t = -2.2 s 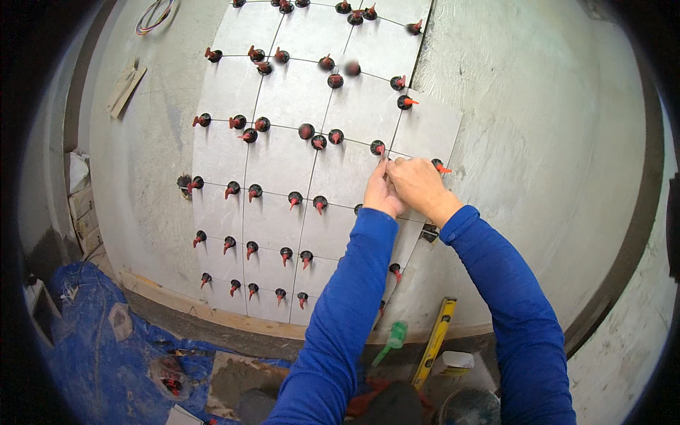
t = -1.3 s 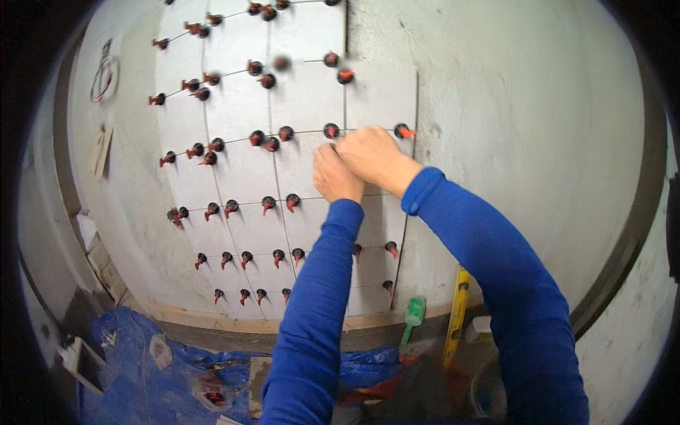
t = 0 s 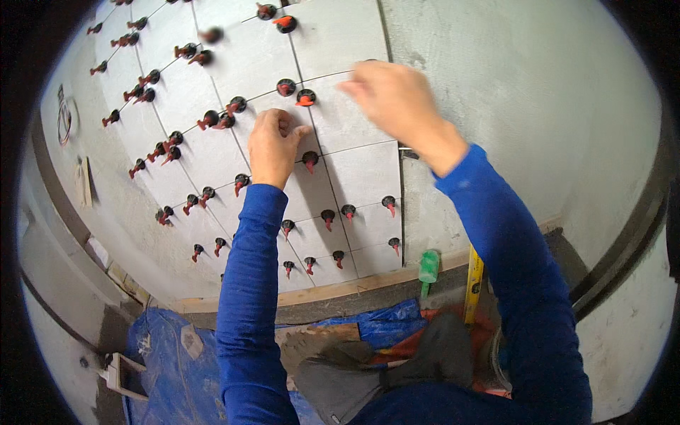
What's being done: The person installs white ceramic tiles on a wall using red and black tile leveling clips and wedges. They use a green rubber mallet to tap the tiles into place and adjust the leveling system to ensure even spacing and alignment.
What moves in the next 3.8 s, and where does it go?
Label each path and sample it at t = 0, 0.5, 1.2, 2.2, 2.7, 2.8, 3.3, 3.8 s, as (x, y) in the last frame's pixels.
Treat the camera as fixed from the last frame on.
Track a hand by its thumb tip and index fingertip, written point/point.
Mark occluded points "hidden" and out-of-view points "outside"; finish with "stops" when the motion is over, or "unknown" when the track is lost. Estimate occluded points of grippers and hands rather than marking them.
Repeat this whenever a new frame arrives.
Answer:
left hand: (307, 129)/(287, 118) (314, 143)/(289, 128) (312, 144)/(286, 129) (314, 145)/(288, 131) (311, 124)/(289, 131) stops
right hand: (344, 89)/(359, 85) (391, 99)/(398, 92) (386, 93)/(393, 91) (365, 36)/outside (398, 119)/(407, 115) (396, 125)/(404, 122) (395, 130)/(400, 129) (393, 131)/(398, 129)

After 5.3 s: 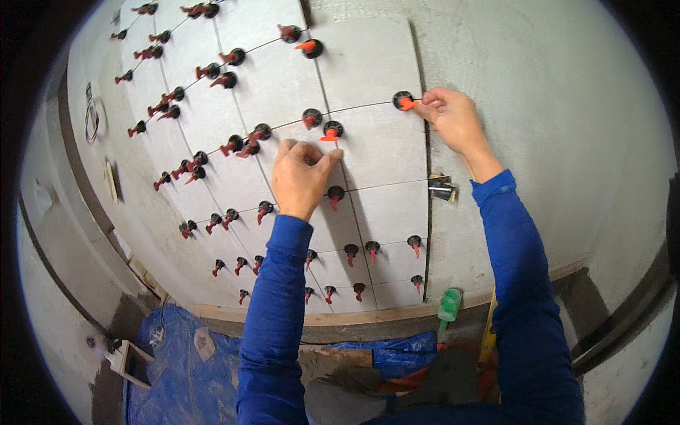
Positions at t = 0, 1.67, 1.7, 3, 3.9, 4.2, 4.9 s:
left hand: (336, 155)/(315, 161) (335, 162)/(312, 164) (334, 162)/(311, 164) (352, 136)/(329, 138) (343, 138)/(330, 135) (340, 138)/(331, 136) (349, 148)/(328, 140)

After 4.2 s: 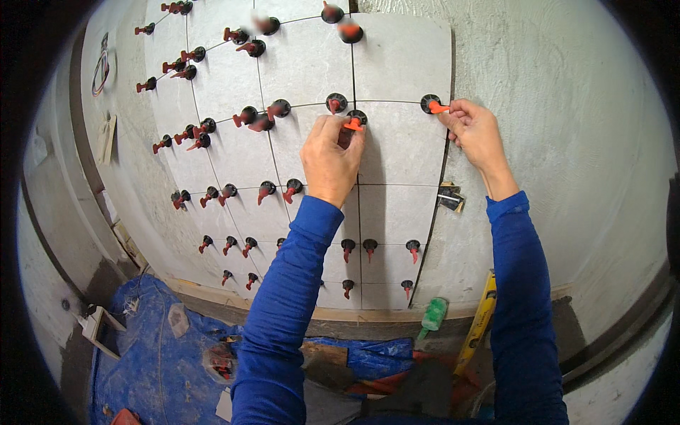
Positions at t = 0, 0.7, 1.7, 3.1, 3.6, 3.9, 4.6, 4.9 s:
left hand: (359, 129)/(350, 125) (366, 141)/(346, 129) (366, 144)/(346, 139) (360, 133)/(355, 115) (363, 133)/(358, 115) stops
right hand: (438, 117)/(441, 113) (438, 115)/(443, 111) (439, 110)/(443, 111) (353, 129)/(367, 123) (359, 129)/(371, 126) (364, 132)/(370, 125) stops

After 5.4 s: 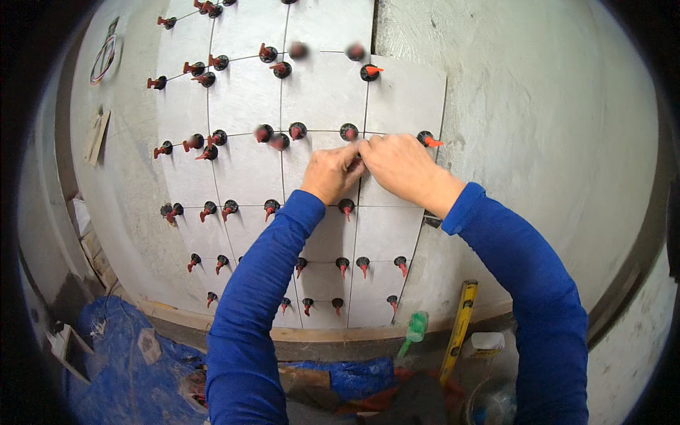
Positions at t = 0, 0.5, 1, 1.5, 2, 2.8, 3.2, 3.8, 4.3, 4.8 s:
green rubber mallet: (414, 331) (414, 331) (414, 331) (414, 331) (414, 331) (380, 355) (351, 368) (342, 387) (352, 373) (418, 321)
left hand: (363, 162)/(362, 150) (357, 179)/(339, 171) (354, 189)/(336, 175) (350, 188)/(332, 174) (348, 188)/(329, 173) (343, 187)/(321, 178) (335, 179)/(310, 167) (337, 181)/(318, 174) (348, 192)/(328, 178) (390, 245)/(393, 209)
right hand: (369, 159)/(370, 152) (406, 173)/(416, 168) (422, 188)/(431, 186) (419, 192)/(426, 187) (417, 199)/(423, 193) (387, 361)/(397, 350) (364, 375)/(368, 366) (358, 379)/(357, 379) (381, 374)/(381, 369) (429, 349)/(420, 343)

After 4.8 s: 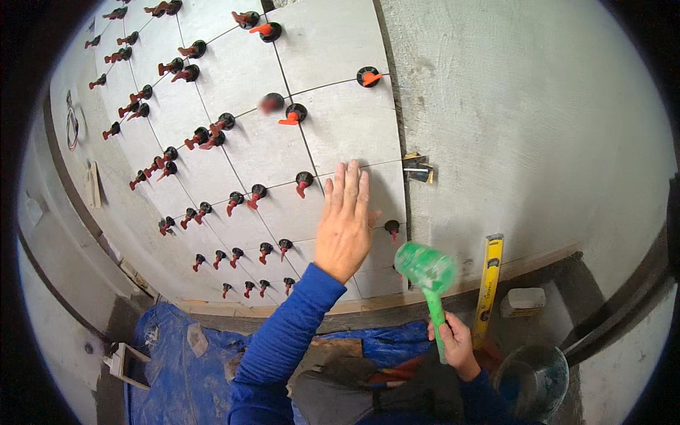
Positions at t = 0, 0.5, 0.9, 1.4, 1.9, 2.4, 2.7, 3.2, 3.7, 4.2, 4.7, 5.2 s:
green rubber mallet: (430, 289) (446, 260) (443, 253) (427, 236) (356, 188) (338, 184) (341, 183) (359, 185) (467, 131) (454, 74) (437, 65) (426, 95)
left hand: (371, 211)/(360, 170) (390, 220)/(368, 178) (401, 205)/(389, 164) (379, 212)/(354, 175) (379, 204)/(347, 180) (379, 204)/(348, 180) (379, 204)/(346, 180) (377, 206)/(344, 183) (272, 78)/(244, 97) (294, 68)/(257, 83) (296, 67)/(257, 79) (298, 68)/(259, 78)
right hand: (440, 324)/(432, 316) (449, 309)/(439, 304) (446, 303)/(438, 294) (440, 288)/(437, 272) (409, 235)/(408, 216) (397, 226)/(397, 204) (398, 228)/(397, 206) (409, 238)/(409, 218) (474, 191)/(456, 187) (468, 116)/(442, 137) (461, 108)/(430, 115) (453, 134)/(419, 135)

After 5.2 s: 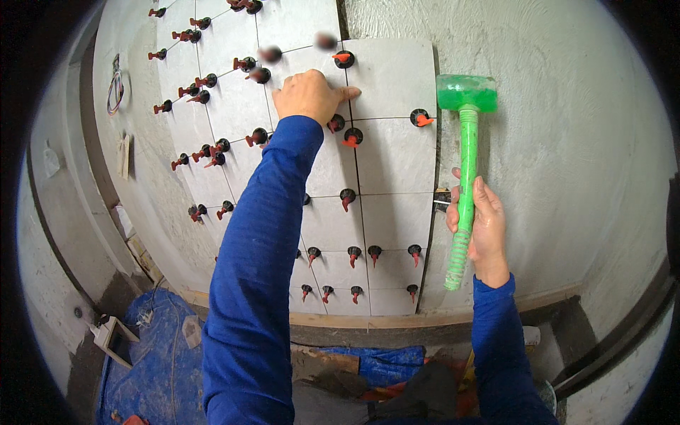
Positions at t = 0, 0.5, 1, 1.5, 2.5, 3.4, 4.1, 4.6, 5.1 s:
green rubber mallet: (469, 143) (511, 197) (545, 278) (532, 271) (404, 11) (400, 17) (530, 89) (519, 249) (480, 331)
left hand: (357, 96)/(319, 95) (354, 100)/(316, 92) (344, 97)/(320, 89) (342, 95)/(310, 96) (365, 99)/(327, 91) (362, 103)/(323, 94) (353, 120)/(316, 93) (346, 122)/(311, 99) (319, 109)/(301, 101)
right hand: (481, 176)/(453, 173) (508, 243)/(492, 231) (518, 305)/(518, 294) (514, 295)/(527, 273) (409, 8)/outside (398, 10)/(407, 15) (537, 134)/(539, 107) (507, 273)/(518, 253) (470, 337)/(475, 333)

